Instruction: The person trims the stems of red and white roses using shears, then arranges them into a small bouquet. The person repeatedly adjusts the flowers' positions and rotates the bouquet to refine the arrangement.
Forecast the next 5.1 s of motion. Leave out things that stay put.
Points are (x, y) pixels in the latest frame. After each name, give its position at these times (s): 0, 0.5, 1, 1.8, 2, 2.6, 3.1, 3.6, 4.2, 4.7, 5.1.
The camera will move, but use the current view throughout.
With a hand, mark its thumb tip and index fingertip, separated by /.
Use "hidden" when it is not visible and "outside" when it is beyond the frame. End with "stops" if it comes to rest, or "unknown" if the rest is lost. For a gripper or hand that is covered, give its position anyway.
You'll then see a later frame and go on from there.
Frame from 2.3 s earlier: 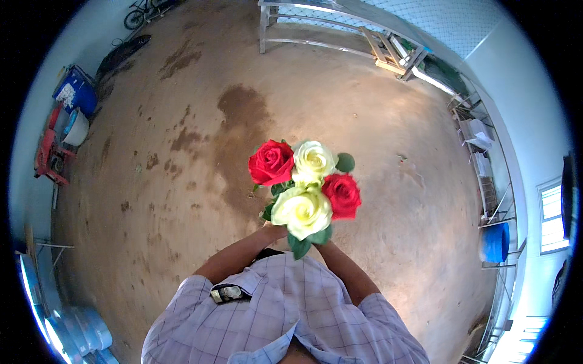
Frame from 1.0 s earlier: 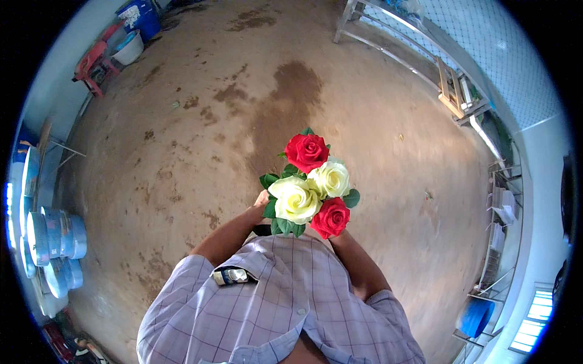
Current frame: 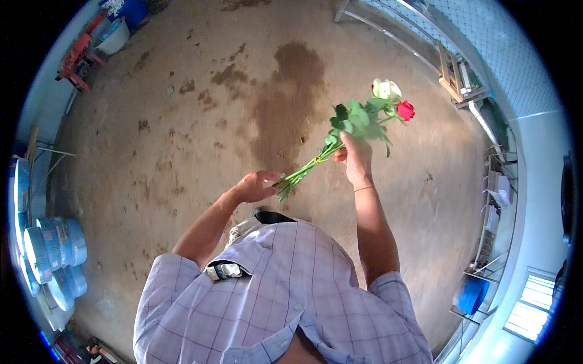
bouquet of red and white roses: (351, 130) (375, 139) (336, 158) (283, 130) (272, 100) (219, 46) (250, 13) outside outside outside outside
left hand: (275, 194)/(276, 174) (302, 186)/(299, 162) (322, 183)/(323, 166) (276, 138)/(270, 128) (266, 115)/(260, 107) (239, 58)/(231, 57) (245, 20)/(239, 20) outside outside outside outside
right hand: (344, 134)/(342, 137) (361, 145)/(358, 147) (344, 195)/(338, 176) (342, 144)/(340, 139) (329, 110)/(327, 108) (294, 31)/(291, 32) outside outside outside outside outside

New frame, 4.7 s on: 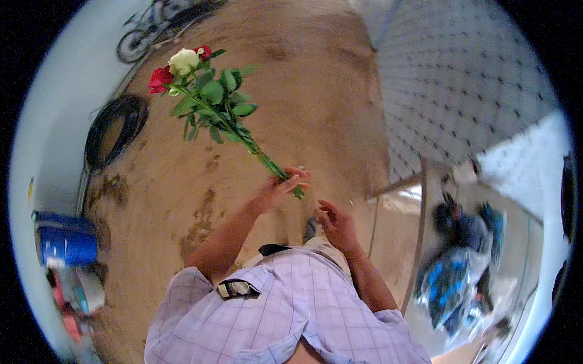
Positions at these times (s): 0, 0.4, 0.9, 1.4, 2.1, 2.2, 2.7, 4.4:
bouquet of red and white roses: (219, 111) (139, 226) outside outside outside outside outside outside
left hand: (294, 175)/(302, 173) (221, 239)/(226, 228) (162, 344)/(162, 339) outside outside outside outside outside
right hand: (318, 213)/(319, 202) (233, 242)/(221, 239) (171, 344)/(171, 343) outside outside outside outside outside

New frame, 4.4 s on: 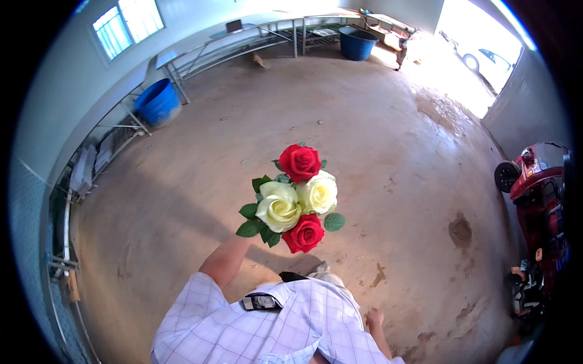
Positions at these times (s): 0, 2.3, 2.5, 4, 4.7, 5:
bouquet of red and white roses: (294, 200) (373, 43) (373, 39) (366, 29) (371, 36) (375, 36)
thin yellow rubber band: hidden hidden hidden (387, 29) (395, 33) (398, 35)
left hand: (284, 205)/(281, 198) (378, 46)/(377, 46) (379, 44)/(377, 44) (385, 39)/(384, 41) stops
right hand: (365, 320)/(367, 317) (394, 40)/(391, 38) (398, 47)/(397, 48) (388, 29)/(386, 28) (391, 25)/(391, 26) (397, 34)/(397, 35)

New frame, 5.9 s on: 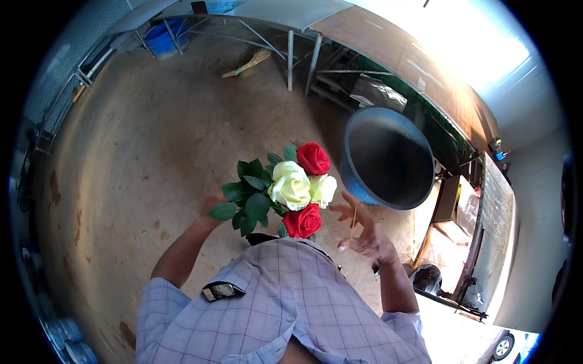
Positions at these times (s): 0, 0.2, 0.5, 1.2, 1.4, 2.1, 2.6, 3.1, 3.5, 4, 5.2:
bouquet of red and white roses: (282, 191) (297, 185) (297, 176) (306, 177) (298, 179) (289, 203) (289, 215) (280, 203) (276, 206) (239, 211) (257, 216)
thin yellow rubber band: (353, 218) hidden hidden hidden hidden hidden hidden (325, 171) (308, 186) (283, 207) (294, 191)
left hand: (237, 204)/(235, 198) (262, 210)/(262, 203) (273, 223)/(275, 210) (231, 189)/(225, 165) (271, 217)/(275, 172) (296, 231)/(300, 208) (282, 238)/(294, 218) (277, 229)/(290, 204) (275, 230)/(284, 207) (265, 218)/(274, 193) (279, 226)/(285, 205)
right hand: (337, 246)/(341, 199) (309, 219)/(315, 184) (292, 203)/(300, 175) (299, 204)/(311, 175) (293, 216)/(309, 176) (330, 222)/(332, 196) (312, 205)/(306, 161) (341, 167)/(339, 148) (327, 167)/(326, 160) (284, 217)/(276, 208) (309, 192)/(303, 193)

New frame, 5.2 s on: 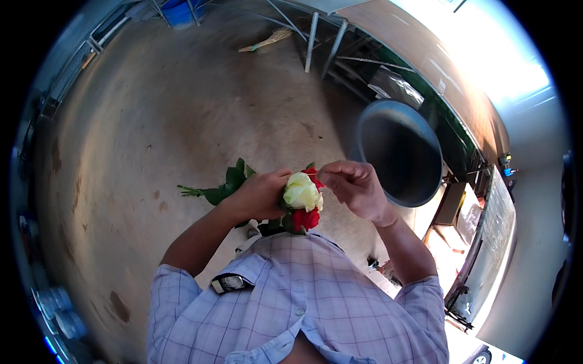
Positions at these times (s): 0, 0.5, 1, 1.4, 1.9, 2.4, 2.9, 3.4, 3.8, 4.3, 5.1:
bouquet of red and white roses: (266, 196) (255, 194) (248, 183) (246, 185) (253, 182) (263, 181) (273, 183) (277, 186) (281, 188) (298, 178) (299, 174)
thin yellow rubber band: (312, 174) (311, 172) (310, 170) (303, 168) (310, 168) (315, 168) (323, 160) (327, 157) (320, 161) hidden hidden
left hand: (289, 208)/(297, 187) (280, 201)/(286, 186) (281, 190)/(286, 181) (284, 186)/(285, 180) (287, 176)/(286, 176) (291, 175)/(291, 172) (299, 180)/(299, 168) (299, 195)/(301, 179) (303, 196)/(306, 177) (315, 173)/(310, 158) (313, 179)/(312, 167)
right hand: (326, 177)/(320, 177) (314, 193)/(313, 191) (338, 179)/(336, 166) (329, 220)/(323, 160) (304, 210)/(318, 158) (306, 203)/(330, 157) (321, 200)/(332, 148) (337, 198)/(336, 136) (331, 209)/(327, 151) (329, 186)/(328, 185) (330, 184)/(329, 178)

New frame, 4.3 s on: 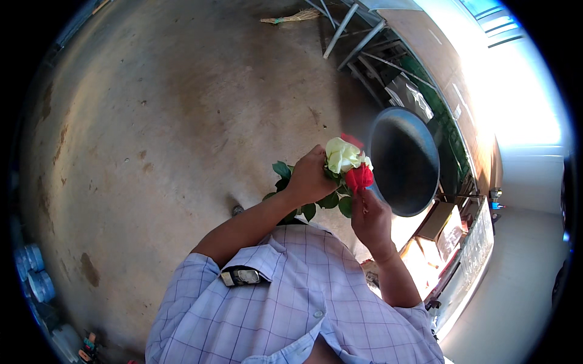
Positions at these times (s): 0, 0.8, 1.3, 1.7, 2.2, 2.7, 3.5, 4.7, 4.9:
bouquet of red and white roses: (323, 177) (324, 172) (327, 170) (332, 154) (334, 146) (328, 149) (335, 148) (294, 168) (295, 175)
left hand: (343, 176)/(341, 159) (339, 182)/(339, 168) (333, 179)/(335, 169) (347, 163)/(347, 148) (362, 155)/(358, 133) (336, 167)/(328, 148) (321, 145)/(317, 135) (292, 160)/(296, 152) (290, 160)/(295, 152)
right hand: (357, 195)/(356, 193) (354, 190)/(355, 185) (352, 185)/(354, 179) (355, 177)/(359, 172) (308, 186)/(310, 171) (303, 189)/(306, 173) (310, 182)/(311, 171) (358, 181)/(359, 168) (332, 187)/(329, 170)

